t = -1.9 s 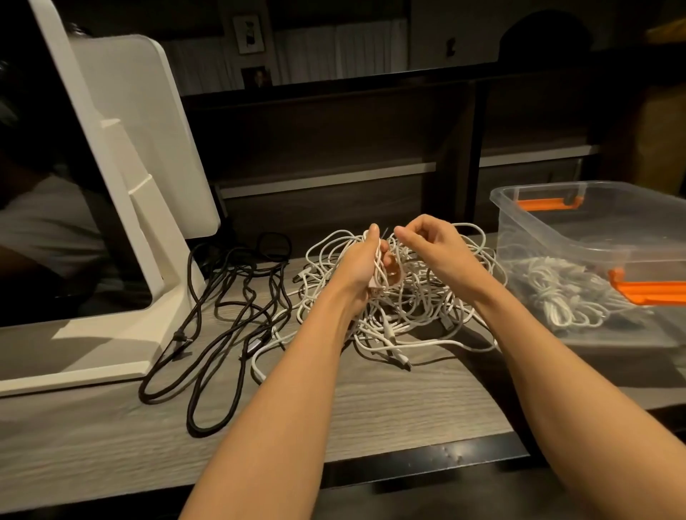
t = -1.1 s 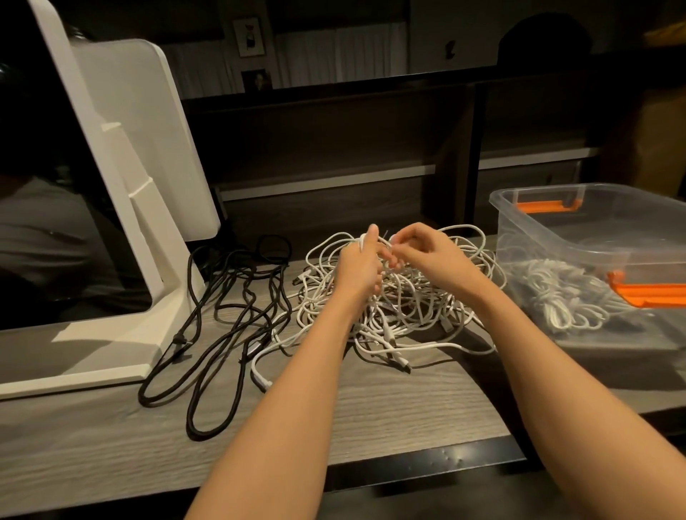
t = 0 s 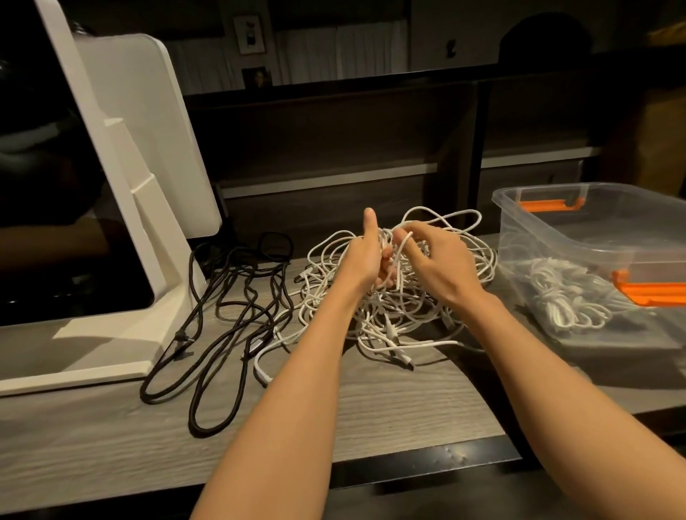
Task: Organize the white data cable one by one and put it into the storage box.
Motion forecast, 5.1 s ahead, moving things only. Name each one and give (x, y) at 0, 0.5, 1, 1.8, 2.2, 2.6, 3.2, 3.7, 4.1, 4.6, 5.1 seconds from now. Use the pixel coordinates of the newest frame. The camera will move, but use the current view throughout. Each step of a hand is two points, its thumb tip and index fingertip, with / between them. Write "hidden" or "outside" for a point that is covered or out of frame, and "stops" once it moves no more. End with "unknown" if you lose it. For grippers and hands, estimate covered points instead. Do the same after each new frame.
white USB data cable: (387, 251) (382, 244) (373, 246) (362, 257) (381, 254) (401, 255) (377, 245) (377, 255) (371, 259) (381, 244) (366, 241)
left hand: (370, 208)/(399, 259) (412, 244)/(406, 261) (403, 238)/(392, 264) (347, 217)/(369, 240) (368, 211)/(385, 259) (430, 251)/(405, 280) (398, 228)/(405, 264) (372, 212)/(406, 232) (369, 225)/(375, 246) (393, 229)/(400, 261) (379, 223)/(388, 246)
right hand: (394, 228)/(390, 232) (404, 245)/(407, 233) (424, 242)/(431, 237) (427, 245)/(429, 239) (401, 232)/(418, 242) (412, 245)/(422, 243) (416, 233)/(417, 240) (421, 245)/(421, 239) (407, 252)/(404, 243) (407, 254)/(430, 237) (420, 235)/(418, 218)

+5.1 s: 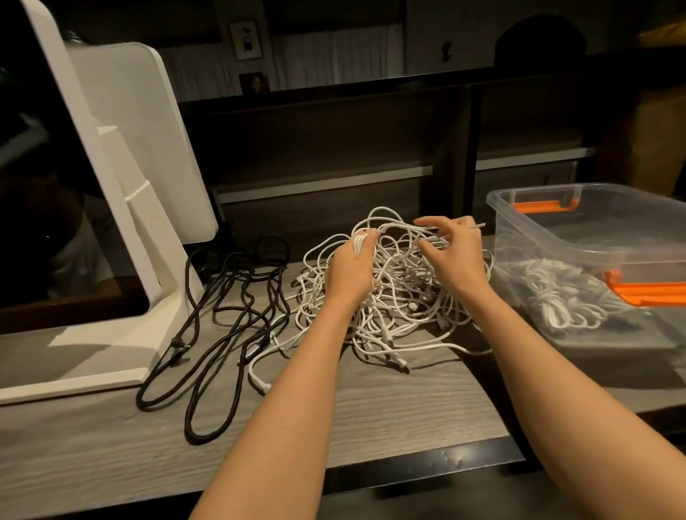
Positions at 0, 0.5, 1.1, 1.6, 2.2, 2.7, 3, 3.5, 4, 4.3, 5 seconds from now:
white USB data cable: (361, 244) (361, 250) (367, 245) (390, 256) (363, 245) (361, 257) (350, 261) (381, 250) (342, 236) (407, 257) (364, 247)
left hand: (373, 226)/(383, 249) (358, 221)/(381, 258) (376, 222)/(387, 262) (427, 250)/(400, 282) (377, 219)/(393, 237) (352, 210)/(373, 240) (343, 219)/(356, 248) (412, 246)/(391, 273) (364, 230)/(366, 238) (439, 267)/(419, 281) (377, 241)/(383, 260)
right hand: (415, 237)/(412, 221) (405, 246)/(387, 254) (399, 240)/(397, 235) (418, 249)/(413, 239) (407, 239)/(410, 246) (409, 252)/(415, 240) (419, 263)/(420, 241) (404, 247)/(400, 235) (418, 256)/(403, 247) (418, 274)/(414, 269) (437, 218)/(427, 206)

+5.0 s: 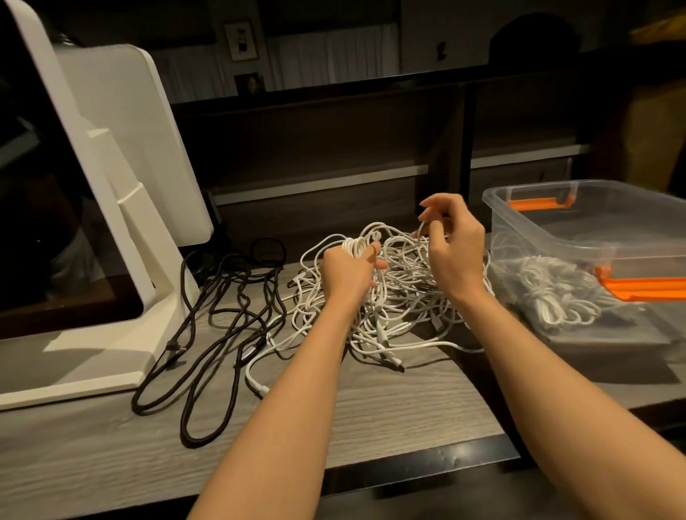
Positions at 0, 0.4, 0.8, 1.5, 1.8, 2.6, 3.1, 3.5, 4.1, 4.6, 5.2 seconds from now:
white USB data cable: (359, 247) (368, 245) (350, 232) (337, 253) (340, 239) (379, 256) (376, 252) (367, 258) (384, 260) (363, 262) (387, 266)
left hand: (372, 240)/(379, 259) (384, 242)/(380, 261) (377, 226)/(379, 227) (336, 220)/(342, 243) (358, 220)/(362, 239) (361, 210)/(400, 274) (346, 211)/(396, 253) (365, 228)/(360, 258) (361, 217)/(388, 239) (342, 227)/(345, 244) (380, 220)/(397, 255)
right hand: (432, 217)/(422, 205) (399, 250)/(381, 222) (384, 244)/(380, 239) (387, 247)/(394, 253) (375, 247)/(384, 240) (396, 220)/(402, 229) (378, 254)/(396, 273) (363, 264)/(362, 273) (382, 262)/(382, 262) (364, 272)/(368, 280) (382, 249)/(380, 262)

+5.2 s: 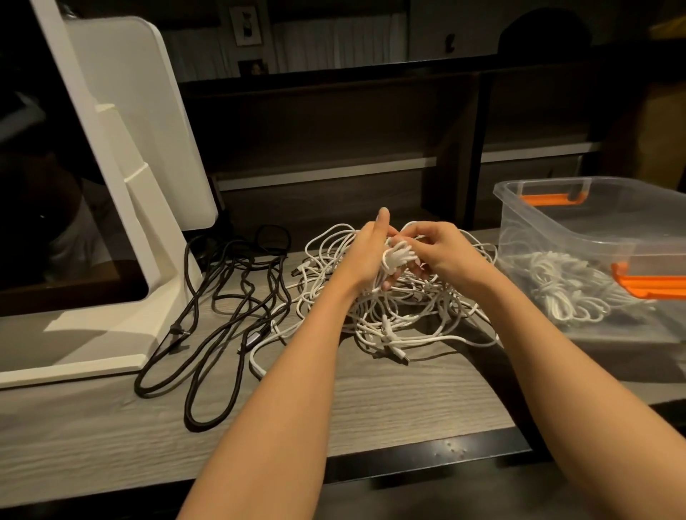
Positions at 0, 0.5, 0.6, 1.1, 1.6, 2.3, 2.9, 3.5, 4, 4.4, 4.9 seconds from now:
white USB data cable: (396, 256) (395, 252) (392, 253) (387, 252) (391, 254) (400, 239) (403, 243) (408, 236) (472, 189) (588, 161) (579, 193)
left hand: (392, 209)/(406, 245) (400, 228)/(409, 247) (393, 228)/(404, 251) (387, 221)/(397, 251) (409, 242)/(409, 250) (404, 239)/(405, 239) (410, 253)/(407, 232) (412, 246)/(414, 231) (451, 196)/(450, 192) (546, 162)/(573, 165) (543, 203)/(546, 207)
right hand: (392, 239)/(389, 252) (404, 238)/(404, 241) (400, 245)/(403, 248) (390, 250)/(384, 252) (396, 253)/(398, 258) (399, 245)/(396, 260) (402, 246)/(405, 240) (412, 236)/(415, 237) (462, 198)/(459, 198) (553, 179)/(554, 171) (582, 213)/(577, 193)

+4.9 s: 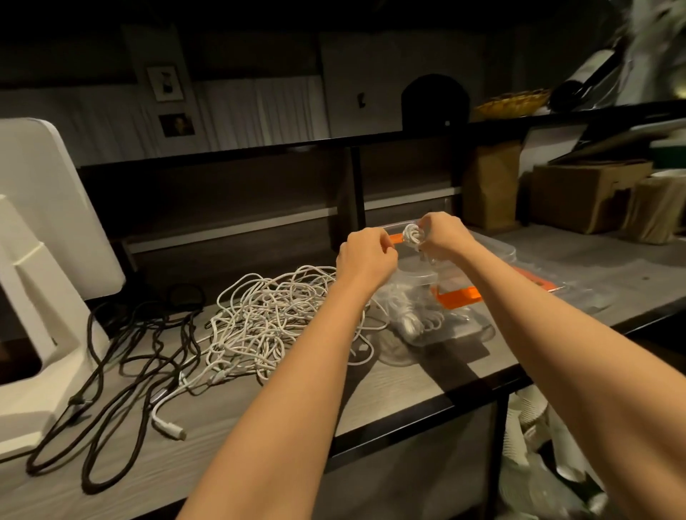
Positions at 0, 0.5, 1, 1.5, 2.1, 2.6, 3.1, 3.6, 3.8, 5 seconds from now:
white USB data cable: (414, 236) (403, 296) hidden hidden hidden hidden hidden hidden hidden hidden
white USB data cable: hidden hidden hidden hidden (285, 302) (297, 291) (289, 297) (296, 289) (269, 278) (276, 292)
left hand: (387, 246)/(393, 248) (372, 237)/(379, 237) (307, 267)/(317, 275) (299, 298)/(302, 308) (275, 272)/(286, 286) (269, 267)/(293, 283) (270, 262)/(286, 295) (287, 267)/(292, 296) (253, 264)/(279, 270) (263, 259)/(274, 293)
right hand: (422, 249)/(419, 234) (390, 228)/(385, 230) (335, 251)/(329, 258) (326, 290)/(319, 286) (322, 289)/(313, 285) (312, 301)/(312, 293) (298, 282)/(300, 284) (300, 291)/(303, 291) (307, 308)/(306, 310) (295, 308)/(296, 318)

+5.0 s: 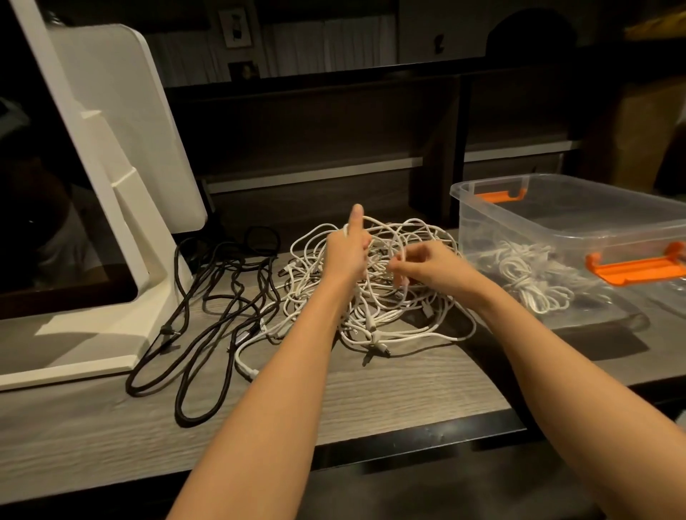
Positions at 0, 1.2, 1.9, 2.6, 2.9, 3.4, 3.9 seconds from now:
white USB data cable: (368, 244) (397, 245) (353, 246) (392, 246) (359, 242) (365, 260) (375, 253)
left hand: (357, 205)/(367, 246) (402, 214)/(395, 266) (326, 211)/(348, 224) (404, 216)/(392, 266) (361, 212)/(377, 253) (342, 212)/(361, 244) (363, 209)/(376, 257)
right hand: (386, 266)/(386, 276) (405, 238)/(399, 218) (426, 223)/(421, 218) (399, 241)/(395, 227) (387, 265)/(384, 263) (403, 248)/(402, 243) (391, 243)/(403, 241)

